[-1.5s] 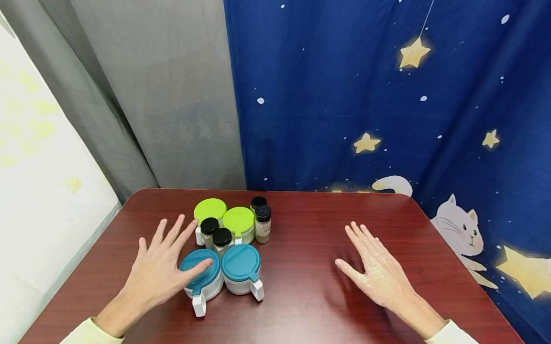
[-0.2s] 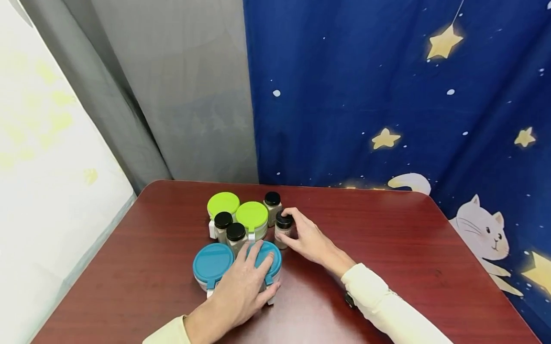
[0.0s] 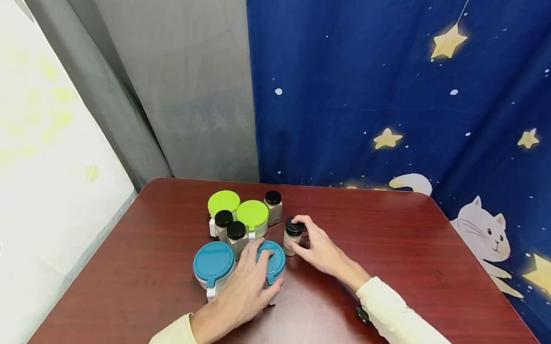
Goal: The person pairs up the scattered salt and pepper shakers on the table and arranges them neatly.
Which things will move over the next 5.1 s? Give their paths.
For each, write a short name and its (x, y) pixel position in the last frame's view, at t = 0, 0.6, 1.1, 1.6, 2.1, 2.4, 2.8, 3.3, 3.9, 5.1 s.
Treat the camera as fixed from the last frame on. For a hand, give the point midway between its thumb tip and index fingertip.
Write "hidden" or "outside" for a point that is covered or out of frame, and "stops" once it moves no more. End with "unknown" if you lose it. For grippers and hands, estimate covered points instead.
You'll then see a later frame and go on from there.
seasoning pot with blue lid: (272, 261) (271, 266) (269, 266) (270, 265) (270, 266) (274, 265) (275, 263) (281, 267) (290, 265) (292, 269)
round shaker with black cap: (293, 236) (297, 253) (299, 256) (299, 256) (299, 256) (302, 256) (304, 257) (312, 261) (349, 243) (390, 225)
left hand: (273, 268) (263, 270) (266, 272) (265, 273) (265, 273) (269, 273) (270, 271) (277, 275) (286, 272) (291, 277)
right hand: (285, 234) (292, 254) (294, 257) (293, 255) (293, 254) (296, 256) (298, 255) (306, 259) (347, 243) (391, 219)

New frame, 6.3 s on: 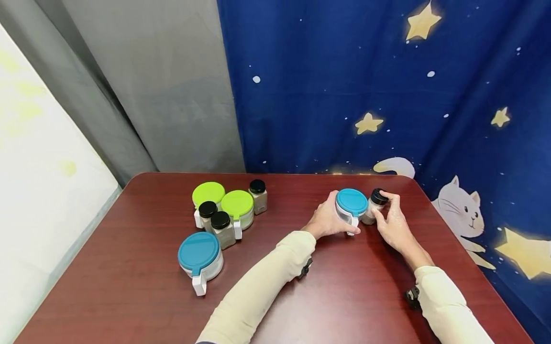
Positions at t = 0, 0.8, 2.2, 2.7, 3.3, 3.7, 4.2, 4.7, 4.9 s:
seasoning pot with blue lid: (201, 256) (201, 256) (202, 258) (208, 259) (220, 261) (235, 263) (246, 265) (253, 265) (258, 263)
square shaker with black cap: (223, 229) (223, 229) (232, 249) (238, 250) (251, 255) (265, 257) (277, 260) (286, 260) (289, 260)
left hand: (346, 211) (332, 229) (199, 265) (205, 266) (218, 268) (233, 271) (244, 273) (251, 272) (254, 272)
right hand: (373, 201) (386, 201) (227, 250) (231, 248) (245, 253) (259, 255) (273, 259) (281, 259) (284, 259)

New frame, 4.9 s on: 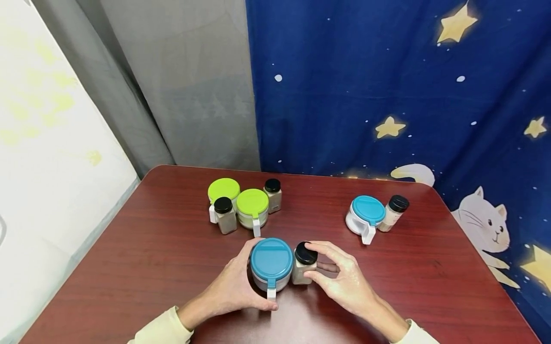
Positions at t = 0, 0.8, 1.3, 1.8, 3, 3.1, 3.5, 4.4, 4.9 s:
seasoning pot with blue lid: (272, 264) (273, 265) (287, 265) (297, 267) (328, 270) (332, 268) (359, 269) (386, 263) (386, 261)
square shaker with black cap: (305, 263) (306, 265) (319, 267) (329, 267) (361, 267) (364, 266) (390, 268) (415, 260) (416, 260)
left hand: (268, 272) (270, 273) (283, 274) (293, 274) (326, 277) (331, 277) (357, 277) (379, 266) (380, 265)
right hand: (299, 261) (302, 263) (316, 265) (326, 265) (359, 265) (364, 265) (389, 265) (412, 257) (415, 257)

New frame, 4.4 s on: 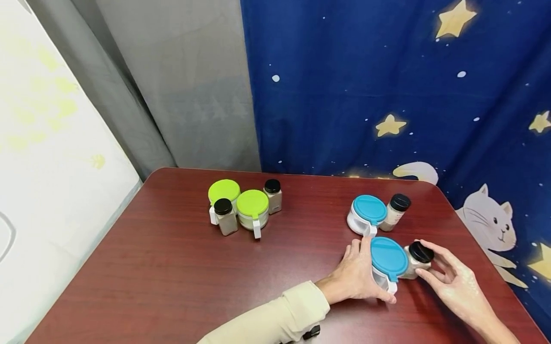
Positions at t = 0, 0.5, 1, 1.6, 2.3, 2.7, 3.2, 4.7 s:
seasoning pot with green lid: (224, 194) (224, 194) (224, 194) (224, 194) (224, 194) (224, 192) (204, 215) (210, 251)
square shaker with black cap: (226, 216) (226, 216) (226, 216) (226, 216) (226, 216) (226, 216) (226, 229) (241, 249)
left hand: (380, 266) (381, 265) (380, 269) (339, 265) (198, 215) (209, 187) (195, 216) (205, 258)
right hand: (415, 257) (417, 256) (419, 259) (439, 260) (291, 256) (234, 211) (223, 225) (233, 247)

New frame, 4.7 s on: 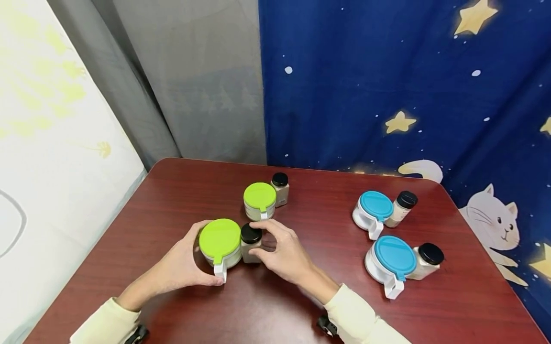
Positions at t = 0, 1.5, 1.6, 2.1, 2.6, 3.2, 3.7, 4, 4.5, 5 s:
seasoning pot with green lid: (220, 244) (307, 225) (307, 223) (313, 209) (317, 202) stops
square shaker with black cap: (251, 243) (333, 230) (333, 227) (334, 210) (336, 201) stops
square shaker with black cap: (280, 189) (280, 189) (280, 189) (280, 189) (280, 189) (280, 189) (279, 190) (279, 192) (278, 197) (279, 203)
left hand: (214, 251) (298, 231) (299, 228) (305, 214) (307, 207) (297, 207) (260, 202) (254, 203) (250, 204) (248, 210)
right hand: (243, 240) (328, 224) (328, 222) (332, 204) (336, 196) (333, 184) (279, 185) (276, 190) (269, 192) (268, 197)

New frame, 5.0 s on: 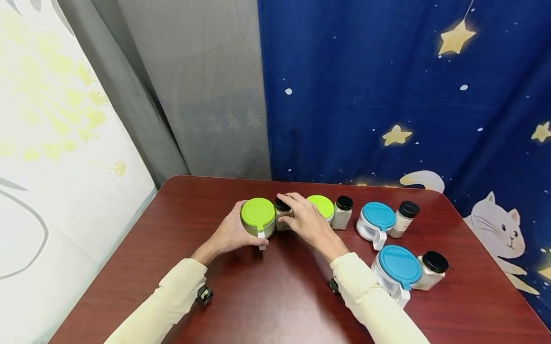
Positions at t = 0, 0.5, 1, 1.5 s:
seasoning pot with green lid: (258, 217) (258, 237) (270, 256) hidden
square shaker with black cap: (283, 213) (286, 233) (298, 252) hidden
left hand: (254, 221) (255, 241) (268, 261) unknown
right hand: (273, 208) (274, 227) (287, 247) unknown

